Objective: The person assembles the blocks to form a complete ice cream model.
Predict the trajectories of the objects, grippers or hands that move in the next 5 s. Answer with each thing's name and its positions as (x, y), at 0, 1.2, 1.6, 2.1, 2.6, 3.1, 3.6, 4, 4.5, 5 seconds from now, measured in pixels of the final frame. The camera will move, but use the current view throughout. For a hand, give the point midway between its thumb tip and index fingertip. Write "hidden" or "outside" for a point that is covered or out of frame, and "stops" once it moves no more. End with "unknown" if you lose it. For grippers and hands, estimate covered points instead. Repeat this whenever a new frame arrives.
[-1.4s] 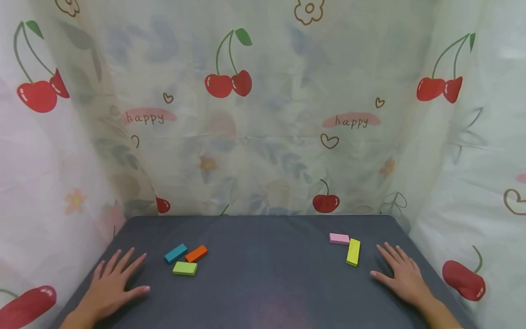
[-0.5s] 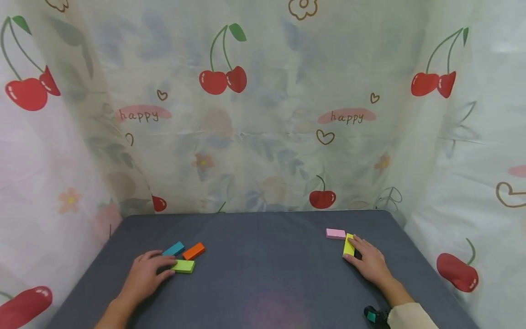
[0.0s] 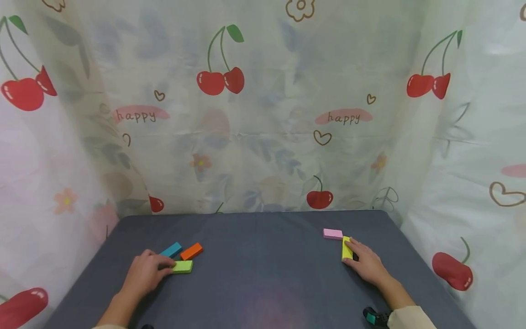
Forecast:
yellow block: (347, 249) (322, 268) (308, 272) (287, 278) (273, 282) (270, 284) stops
lime green block: (182, 267) (219, 262) (232, 260) (247, 259) (262, 260) (265, 261) stops
left hand: (178, 265) (216, 261) (228, 259) (243, 257) (258, 258) (260, 260) (261, 260) stops
right hand: (341, 247) (318, 267) (304, 271) (284, 278) (271, 282) stops

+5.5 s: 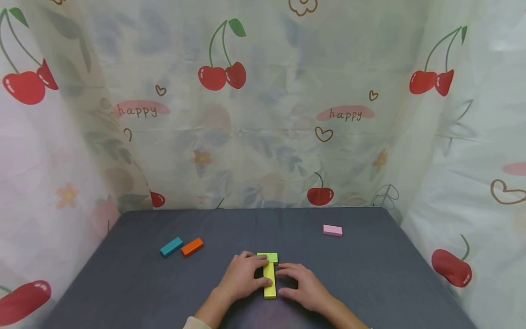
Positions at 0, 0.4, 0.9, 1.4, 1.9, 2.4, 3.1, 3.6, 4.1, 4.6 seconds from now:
pink block: (333, 230) (333, 230) (333, 230) (333, 230) (331, 230) (327, 230) (305, 233) (283, 238) (273, 244) (267, 246)
right hand: (277, 278) (282, 271) (304, 248) (320, 235) (332, 226) (329, 227) (309, 230) (288, 234) (278, 239) (272, 242)

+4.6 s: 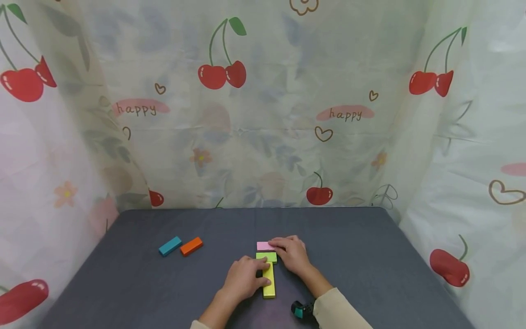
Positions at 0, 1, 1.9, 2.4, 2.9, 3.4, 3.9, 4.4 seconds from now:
orange block: (191, 246) (191, 246) (191, 246) (191, 246) (191, 246) (191, 246) (192, 245) (213, 238)
left hand: (271, 270) (271, 270) (268, 269) (267, 262) (265, 259) (229, 247) (204, 248) (222, 239)
right hand: (272, 241) (270, 244) (268, 257) stops

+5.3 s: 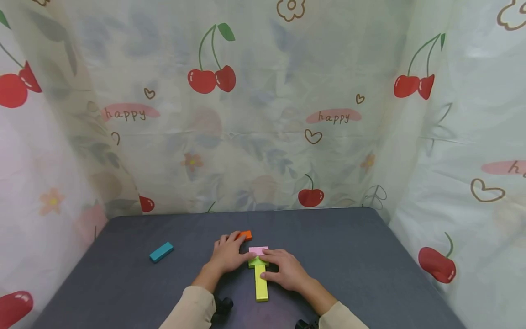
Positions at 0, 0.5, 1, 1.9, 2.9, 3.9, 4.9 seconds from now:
orange block: (242, 237) (254, 240) (256, 242) stops
left hand: (251, 241) (257, 246) (256, 248) (256, 249) (211, 247) (168, 253) (173, 255)

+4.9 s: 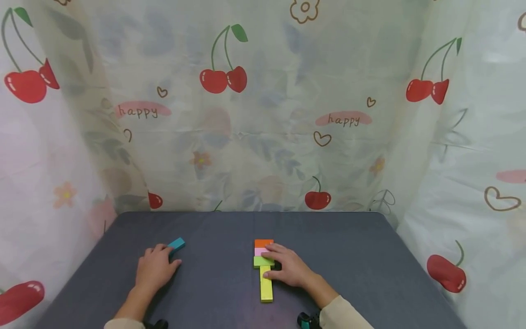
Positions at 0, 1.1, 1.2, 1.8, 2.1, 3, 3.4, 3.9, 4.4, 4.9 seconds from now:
blue block: (175, 246) (218, 235) (220, 233) (239, 230) (249, 231) (262, 234) stops
left hand: (180, 252) (222, 240) (225, 239) (243, 237) (252, 238) (262, 244) stops

